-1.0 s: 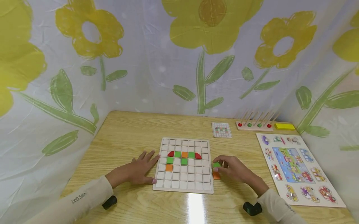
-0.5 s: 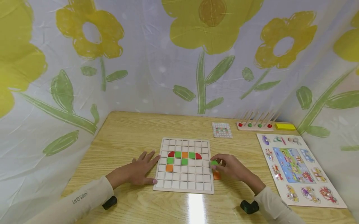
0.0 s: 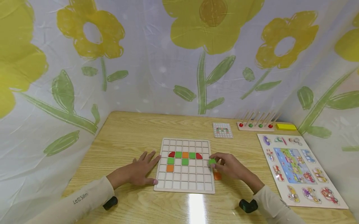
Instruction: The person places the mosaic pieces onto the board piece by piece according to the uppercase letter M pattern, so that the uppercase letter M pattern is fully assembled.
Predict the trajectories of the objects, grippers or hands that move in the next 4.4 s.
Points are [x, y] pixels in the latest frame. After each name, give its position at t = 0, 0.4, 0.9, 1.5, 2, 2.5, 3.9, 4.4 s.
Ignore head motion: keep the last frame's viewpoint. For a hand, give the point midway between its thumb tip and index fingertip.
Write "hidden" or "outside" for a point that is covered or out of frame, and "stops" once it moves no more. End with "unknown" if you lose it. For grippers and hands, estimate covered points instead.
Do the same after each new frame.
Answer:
green square mosaic tile: [212, 162] [209, 162] [206, 162] [204, 162] [202, 162] stops
right hand: [206, 161] [204, 160] [201, 161] [199, 161] [197, 161] stops

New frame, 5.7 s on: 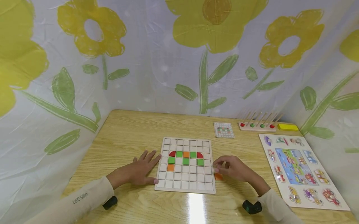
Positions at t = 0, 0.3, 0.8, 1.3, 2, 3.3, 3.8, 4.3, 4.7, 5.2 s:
orange square mosaic tile: [219, 177] [219, 177] [219, 176] [219, 177] [220, 179] [220, 175] [217, 173] [216, 172] [213, 170] [211, 170]
right hand: [209, 167] [213, 171] [212, 174] [212, 176] [213, 178] [211, 175] [211, 172] [210, 170] [207, 170] [205, 170]

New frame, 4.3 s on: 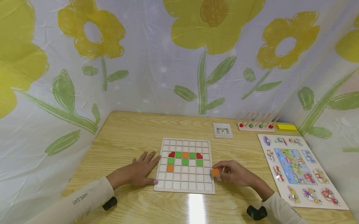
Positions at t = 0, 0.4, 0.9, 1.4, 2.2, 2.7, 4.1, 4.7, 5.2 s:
orange square mosaic tile: [215, 172] [212, 171] [210, 170] [209, 170] [206, 170] [204, 169] [199, 169] stops
right hand: [209, 171] [206, 170] [204, 171] [203, 169] [201, 168] [200, 168] [195, 169] [195, 169] [197, 167]

